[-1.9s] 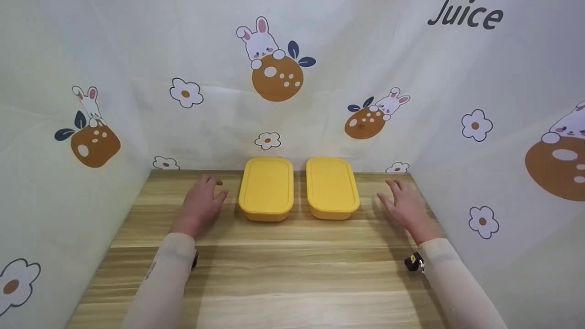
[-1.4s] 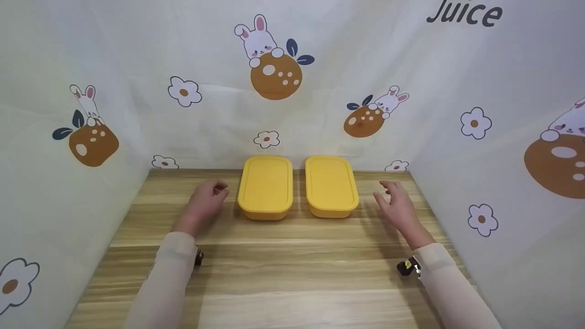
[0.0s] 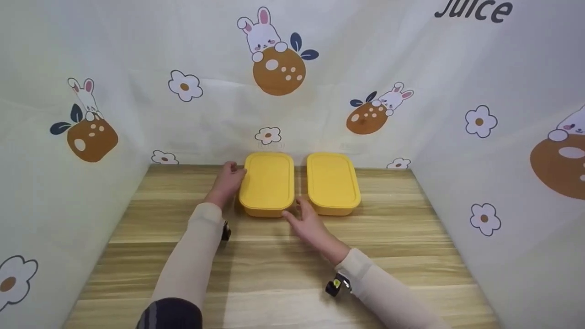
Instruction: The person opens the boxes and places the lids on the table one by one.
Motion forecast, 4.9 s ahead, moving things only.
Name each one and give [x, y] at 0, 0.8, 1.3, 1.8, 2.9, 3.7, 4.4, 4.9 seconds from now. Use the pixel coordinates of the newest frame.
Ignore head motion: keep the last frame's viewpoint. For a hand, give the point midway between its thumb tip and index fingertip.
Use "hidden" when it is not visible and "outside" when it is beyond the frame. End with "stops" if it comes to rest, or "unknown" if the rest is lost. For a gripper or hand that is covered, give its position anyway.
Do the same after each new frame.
yellow plastic box lid: [268, 181] [267, 180] [267, 180] [268, 180] [266, 187] [271, 198] [274, 207] [276, 214]
yellow plastic box base: [266, 213] [266, 213] [266, 213] [266, 214] [264, 223] [270, 236] [272, 247] [275, 255]
left hand: [237, 168] [241, 167] [245, 169] [246, 170] [243, 176] [246, 186] [250, 194] [252, 201]
right hand: [286, 207] [286, 191] [284, 189] [284, 189] [282, 195] [288, 208] [292, 218] [294, 223]

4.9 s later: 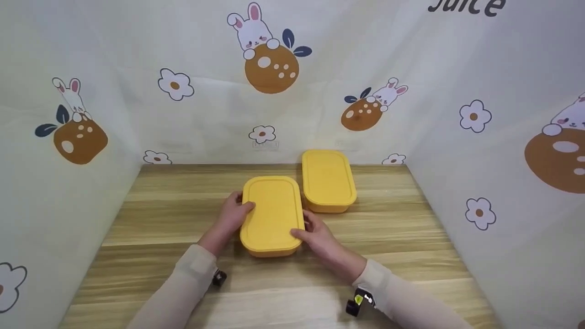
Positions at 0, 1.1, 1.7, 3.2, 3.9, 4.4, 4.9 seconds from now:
right hand: [290, 222] [293, 231] [292, 232] [293, 233] [291, 244] stops

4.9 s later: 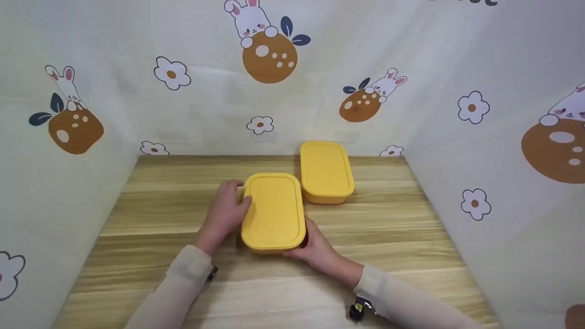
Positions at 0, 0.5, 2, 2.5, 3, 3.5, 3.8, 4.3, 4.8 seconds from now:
yellow plastic box base: [273, 251] [273, 252] [287, 249] [287, 248] [287, 248] [287, 247] [289, 246] [290, 240] [286, 239]
left hand: [246, 193] [276, 233] [276, 248] [275, 248] [276, 248] [277, 247] [277, 245] [276, 234] [275, 227]

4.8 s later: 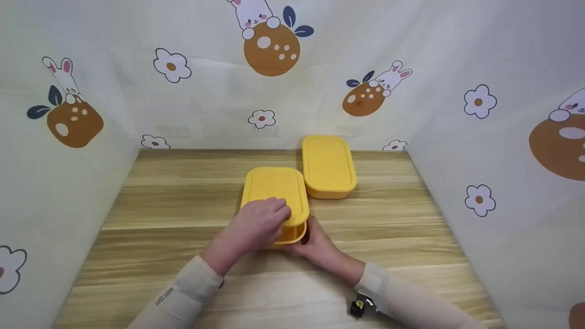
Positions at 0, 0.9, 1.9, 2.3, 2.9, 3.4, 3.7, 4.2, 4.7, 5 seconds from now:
yellow plastic box lid: [275, 196] [273, 192] [271, 182] [265, 176] [253, 164] [236, 160] [221, 156] [205, 163] [188, 170] [181, 174]
yellow plastic box base: [288, 234] [283, 229] [276, 215] [275, 209] stops
left hand: [277, 222] [277, 214] [262, 202] [250, 193] [230, 175] [203, 167] [183, 166] [167, 173] [157, 186] [155, 192]

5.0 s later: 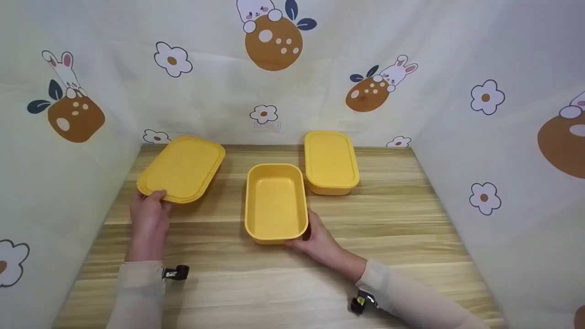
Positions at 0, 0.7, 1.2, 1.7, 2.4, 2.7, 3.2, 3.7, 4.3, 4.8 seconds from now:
left hand: [156, 187] [157, 191] [150, 194] [144, 197] [199, 187] [226, 193] [241, 194] [244, 198] stops
right hand: [286, 227] [287, 226] [288, 226] [289, 225] [299, 212] [301, 208] [301, 204] stops

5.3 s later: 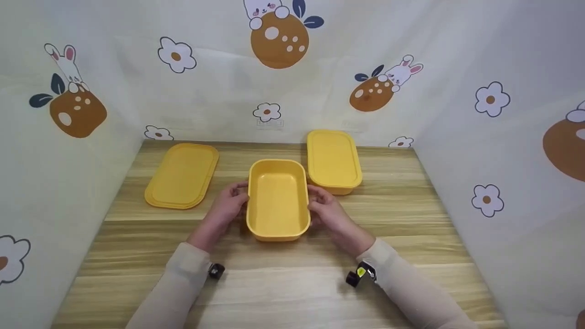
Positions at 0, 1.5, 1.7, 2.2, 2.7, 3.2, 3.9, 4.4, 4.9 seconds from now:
yellow plastic box base: [278, 199] [257, 177] [254, 174] [250, 169] [243, 167] [237, 165] [235, 167] stops
left hand: [246, 194] [223, 169] [222, 167] [216, 163] [212, 161] [205, 159] stops
right hand: [302, 200] [283, 175] [280, 173] [275, 169] [269, 166] [263, 164] [260, 168] stops

